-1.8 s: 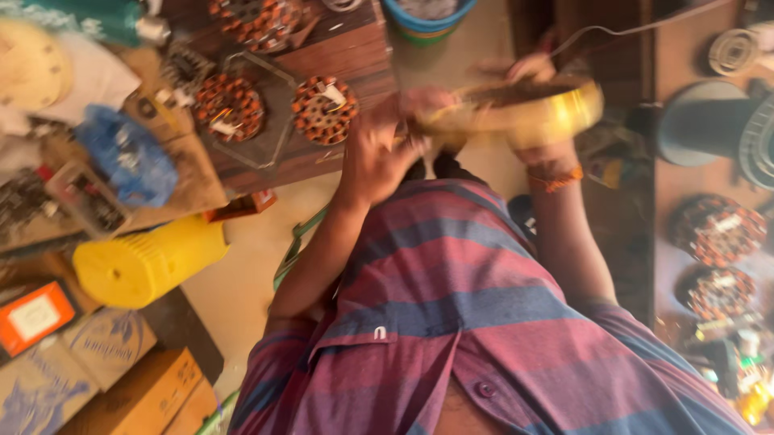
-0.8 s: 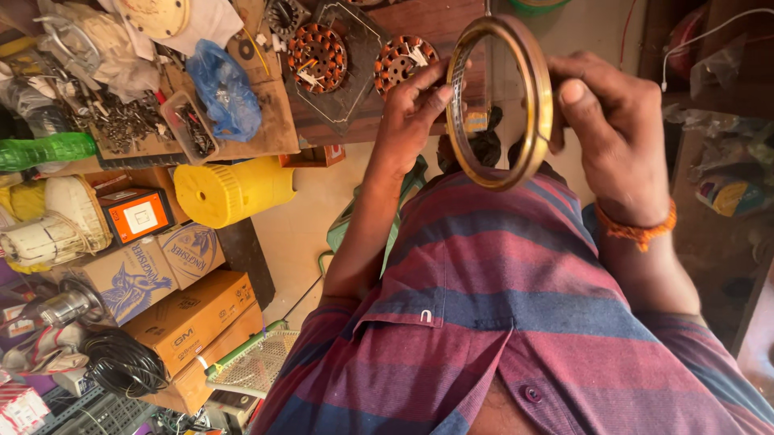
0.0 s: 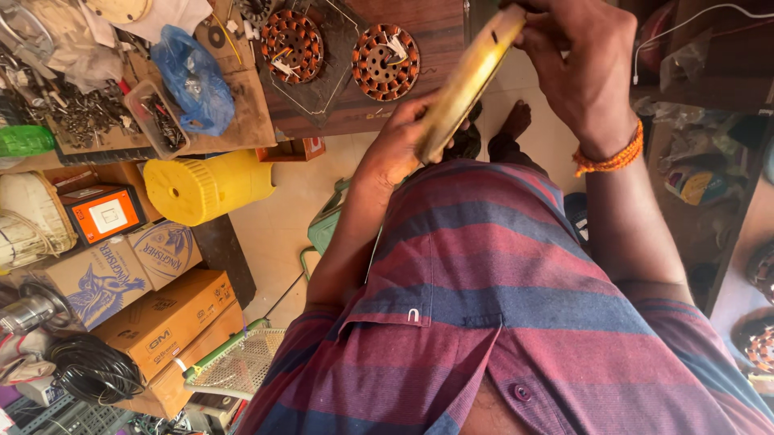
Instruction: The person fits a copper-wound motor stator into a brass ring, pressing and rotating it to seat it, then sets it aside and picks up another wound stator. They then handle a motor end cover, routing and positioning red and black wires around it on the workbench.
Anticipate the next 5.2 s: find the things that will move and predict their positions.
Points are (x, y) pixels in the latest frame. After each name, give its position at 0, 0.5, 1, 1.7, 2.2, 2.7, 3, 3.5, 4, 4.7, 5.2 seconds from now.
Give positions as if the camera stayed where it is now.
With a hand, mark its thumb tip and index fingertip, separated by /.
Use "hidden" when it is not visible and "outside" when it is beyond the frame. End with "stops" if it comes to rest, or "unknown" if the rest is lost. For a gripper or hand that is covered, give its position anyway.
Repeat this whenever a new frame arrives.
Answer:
brass ring: (472, 85) (480, 106) (558, 123) (585, 117) (535, 108) (461, 98) (489, 128) (539, 108) (541, 103) (527, 97) (561, 81)
left hand: (450, 114)/(467, 99) (463, 120)/(471, 102) (482, 127)/(479, 98) (491, 119)/(490, 86) (490, 135)/(497, 111) (485, 130)/(507, 133) (482, 126)/(488, 97) (467, 109)/(475, 72) (459, 95)/(466, 59) (452, 84)/(473, 69) (403, 41)/(361, 18)
right hand: (533, 36)/(526, 8) (528, 40)/(524, 20) (581, 44)/outside (587, 43)/outside (534, 37)/(530, 5) (512, 49)/(521, 14) (533, 71)/(536, 34) (584, 49)/(621, 10) (591, 48)/(638, 15) (565, 41)/(580, 17) (605, 69)/(599, 54)

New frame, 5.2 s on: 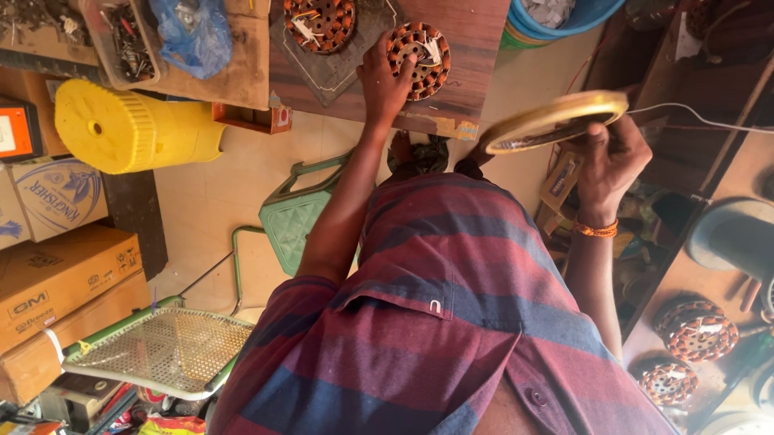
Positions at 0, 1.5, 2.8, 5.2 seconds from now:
brass ring: (555, 122) (452, 75) stops
copper-wound motor stator: (418, 60) (456, 71) stops
left hand: (421, 40)/(389, 3) (425, 59)/(417, 35) (421, 48)/(414, 24) (399, 78)/(403, 80)
right hand: (596, 123)/(589, 109) (480, 64)/(483, 45) (477, 63)/(481, 48) (501, 10)/outside

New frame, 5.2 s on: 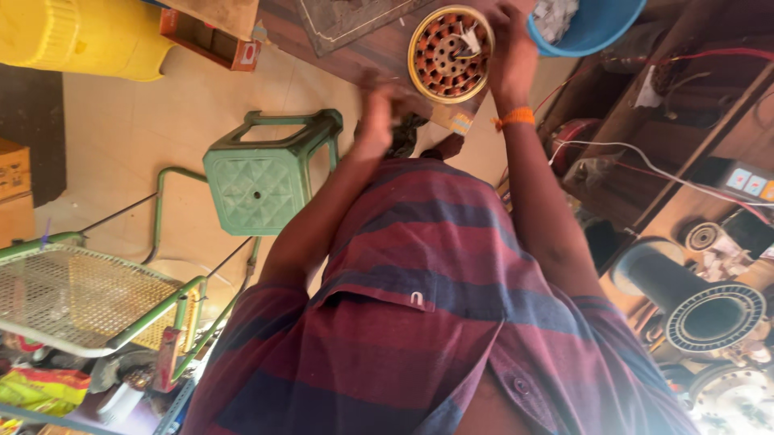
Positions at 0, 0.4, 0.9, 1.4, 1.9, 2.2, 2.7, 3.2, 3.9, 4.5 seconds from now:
brass ring: (452, 54) (456, 54) (458, 50) (459, 51) (459, 49) (455, 56) (453, 62) (506, 60) (459, 73) (458, 65)
left hand: (394, 48)/(396, 52) (441, 105)/outside (456, 104)/(467, 5) (445, 104)/outside (445, 100)/outside (442, 107)/outside (444, 113)/outside (462, 91)/(463, 4) (445, 38)/outside (445, 20)/outside
right hand: (512, 12)/outside (449, 99)/(485, 5) (430, 100)/outside (437, 101)/outside (436, 99)/outside (437, 107)/outside (436, 118)/outside (505, 94)/(514, 59) (489, 67)/(504, 39) (491, 62)/(500, 44)

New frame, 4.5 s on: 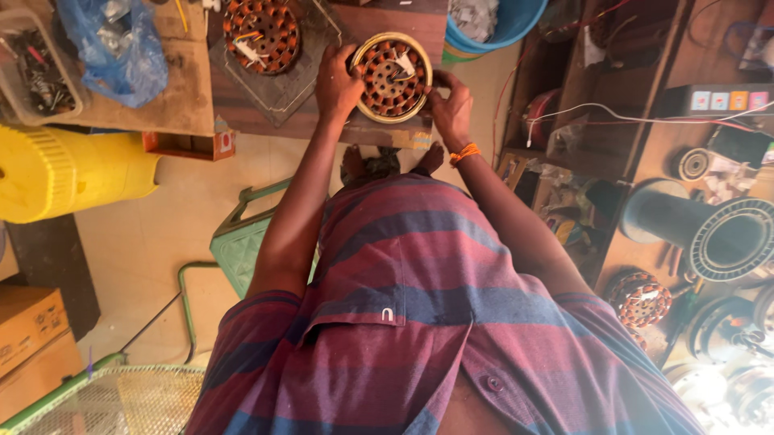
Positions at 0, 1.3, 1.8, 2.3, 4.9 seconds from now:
brass ring: (391, 77) (394, 94) (394, 98) (393, 97) (389, 106)
left hand: (365, 45)/(360, 17) (376, 64)/(370, 39) (377, 62)/(370, 35) (374, 62)/(365, 49) (369, 104)/(372, 143)
right hand: (416, 64)/(419, 47) (420, 83)/(422, 61) (419, 82)/(420, 62) (423, 70)/(424, 69) unknown

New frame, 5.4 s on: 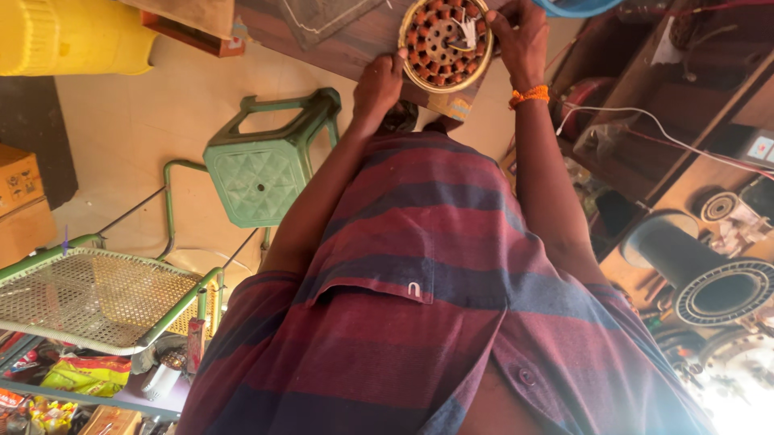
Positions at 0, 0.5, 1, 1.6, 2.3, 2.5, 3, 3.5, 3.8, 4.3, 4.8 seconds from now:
brass ring: (445, 42) (438, 39) (429, 15) (437, 17) (433, 41) (433, 54) (442, 61) (428, 69) (425, 61) (424, 60) (418, 63)
copper-wound motor stator: (445, 42) (445, 42) (432, 16) (440, 17) (435, 42) (434, 55) (442, 61) (428, 71) (425, 61) (424, 60) (417, 64)
left hand: (419, 24)/(407, 55) (408, 9)/(396, 37) (415, 3)/outside outside (434, 23)/outside (434, 48)/(441, 9) (423, 32)/outside (427, 34)/(438, 9) (416, 30)/(423, 3) (425, 27)/outside (437, 32)/outside

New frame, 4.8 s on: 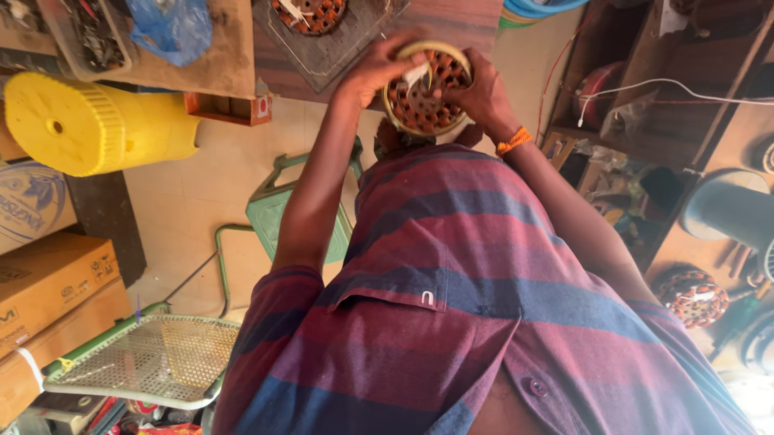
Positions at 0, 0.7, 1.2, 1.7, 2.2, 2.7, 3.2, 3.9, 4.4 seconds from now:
brass ring: (428, 88) (446, 66) (444, 71) (423, 106) (452, 72) (462, 100) (451, 109) (455, 97) (460, 82)
copper-wound motor stator: (428, 91) (446, 67) (444, 72) (422, 107) (451, 73) (461, 103) (451, 110) (455, 98) (460, 85)
left hand: (439, 56)/(438, 22) (426, 36)/(425, 13) (420, 47)/(422, 27) (426, 92)/(427, 44) (428, 63)/(447, 45) (453, 84)/(455, 48) (442, 90)/(436, 58) (449, 75)/(448, 45) (445, 79)/(437, 41)
right hand: (429, 88)/(448, 54) (449, 65)/(463, 29) (448, 63)/(460, 27) (425, 90)/(430, 47) (485, 73)/(491, 40) (465, 98)/(482, 60) (450, 102)/(465, 70) (484, 86)/(478, 51) (479, 96)/(481, 56)

